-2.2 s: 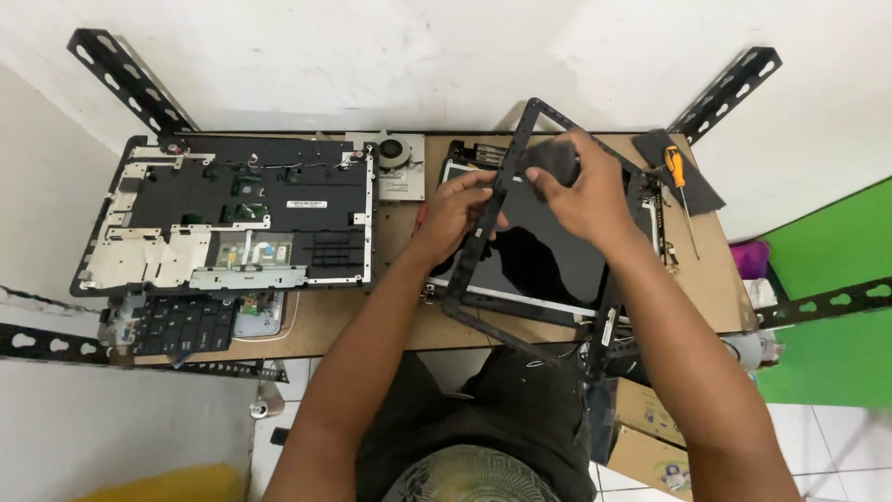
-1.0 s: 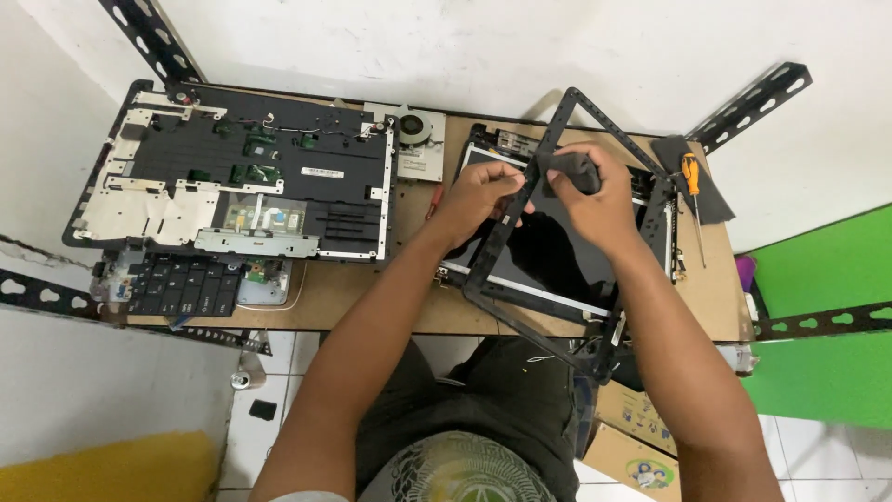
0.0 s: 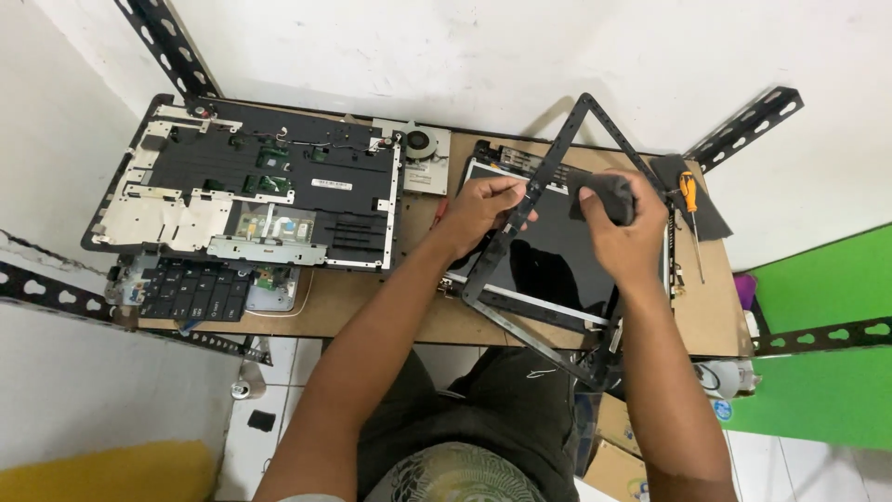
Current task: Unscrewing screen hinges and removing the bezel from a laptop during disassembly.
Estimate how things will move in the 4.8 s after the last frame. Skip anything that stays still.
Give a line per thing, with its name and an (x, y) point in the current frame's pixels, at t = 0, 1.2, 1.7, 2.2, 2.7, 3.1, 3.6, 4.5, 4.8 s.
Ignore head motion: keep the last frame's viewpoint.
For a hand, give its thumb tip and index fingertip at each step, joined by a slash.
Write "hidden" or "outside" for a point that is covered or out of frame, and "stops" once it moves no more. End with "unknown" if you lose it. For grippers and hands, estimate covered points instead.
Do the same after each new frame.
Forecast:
folded dark gray sandpaper piece: (610, 197) (552, 198) (537, 215) (555, 193) (540, 174) (541, 164) (553, 169) (551, 194) (545, 205)
left hand: (524, 189)/(531, 184) (520, 185)/(527, 171) stops
right hand: (587, 189)/(595, 178) (544, 199)/(536, 184) (541, 212)/(523, 200) (536, 207)/(530, 199) (520, 191)/(532, 181) (518, 179)/(534, 174) (527, 183)/(530, 172) (534, 195)/(548, 194) (529, 202)/(536, 193)

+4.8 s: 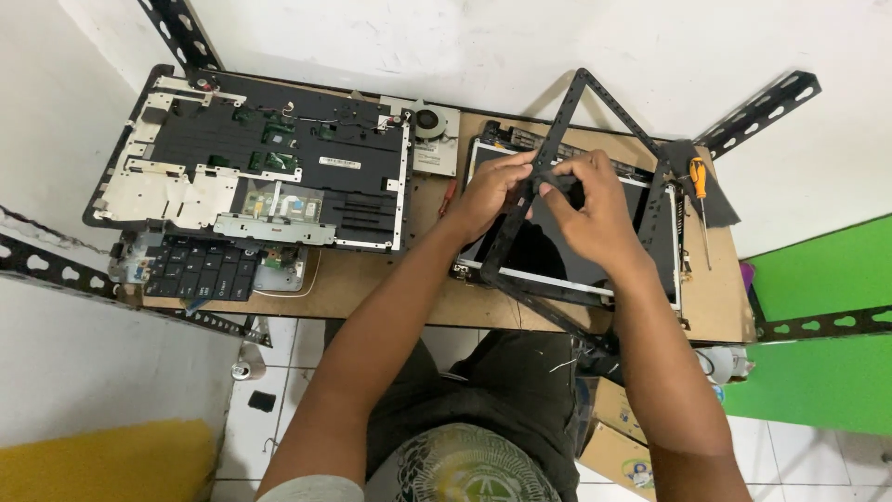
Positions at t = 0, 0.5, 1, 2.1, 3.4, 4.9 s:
folded dark gray sandpaper piece: (562, 187) (552, 195) (543, 193) (552, 195) (535, 242) (601, 192)
right hand: (545, 184)/(553, 175) (530, 192)/(534, 185) (530, 189)/(532, 181) (547, 194)/(538, 184) (520, 237)/(512, 234) (586, 184)/(579, 177)

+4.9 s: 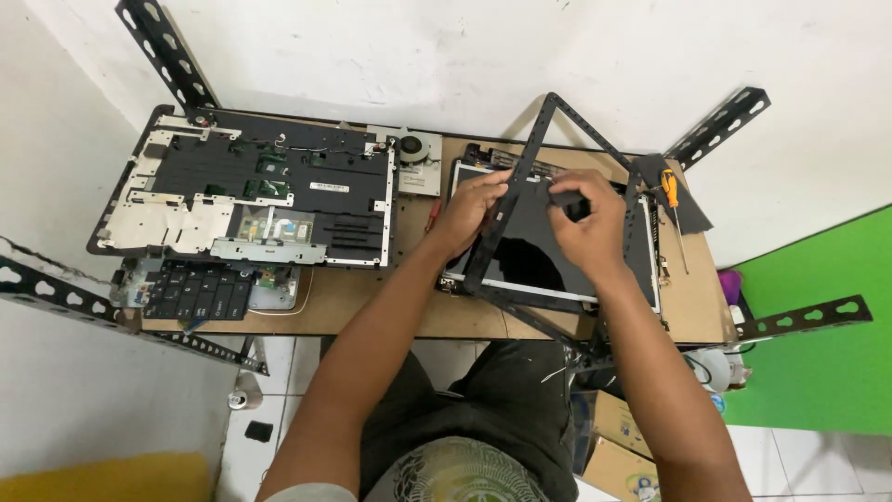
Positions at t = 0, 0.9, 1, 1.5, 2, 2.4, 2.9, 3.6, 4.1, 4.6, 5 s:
folded dark gray sandpaper piece: (570, 204) (505, 281) (494, 280) (519, 297) (502, 296) (497, 287) (495, 270) (485, 279) (478, 287) (487, 278) (480, 286)
left hand: (514, 186)/(520, 164) (499, 186)/(513, 168) stops
right hand: (556, 196)/(549, 190) (480, 283)/(486, 274) (482, 277)/(473, 269) (514, 306)/(496, 299) (491, 308)/(477, 296) (482, 297)/(468, 283) (483, 275)/(475, 263) (478, 285)/(467, 274) (471, 290)/(458, 280) (483, 279)/(464, 272) (477, 288)/(459, 284)

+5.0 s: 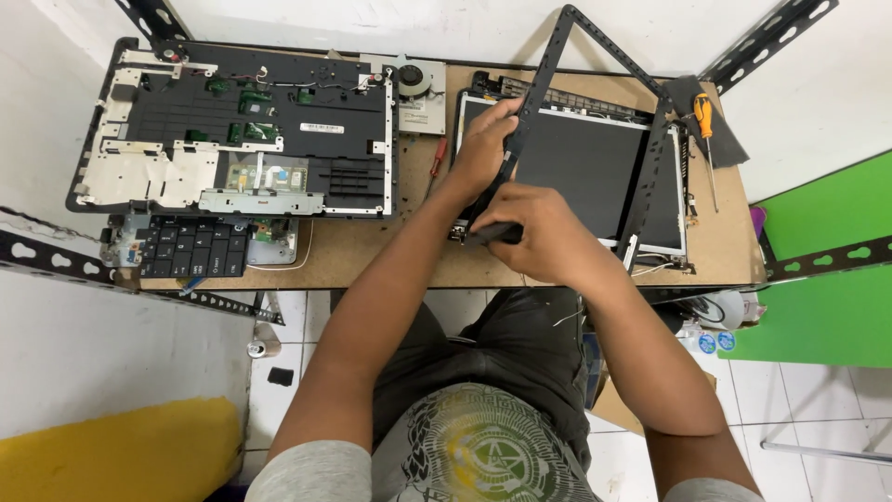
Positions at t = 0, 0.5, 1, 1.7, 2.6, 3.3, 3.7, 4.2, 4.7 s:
folded dark gray sandpaper piece: (496, 233) (524, 212) (569, 172) (567, 157) (539, 155) (538, 143) (543, 145) (560, 148) (556, 122)
right hand: (492, 235)/(472, 231) (520, 222)/(499, 209) (567, 168)/(542, 162) (560, 155)/(547, 139) (520, 157)/(520, 144) (506, 146)/(511, 139) (523, 144)/(516, 139) (539, 149)/(533, 141) (533, 123)/(537, 102)

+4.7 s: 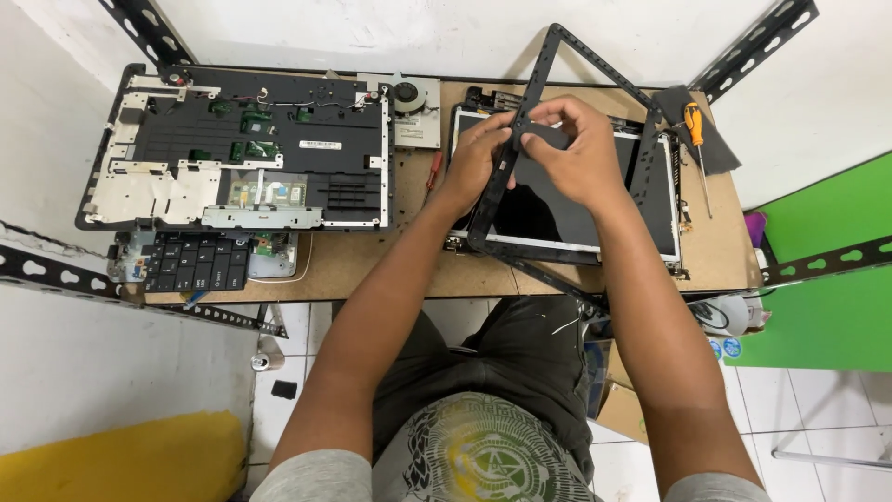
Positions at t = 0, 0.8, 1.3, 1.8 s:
right hand: (523, 138)/(526, 118) (540, 119)/(545, 109) (539, 138)/(544, 126) (530, 132)/(528, 111)

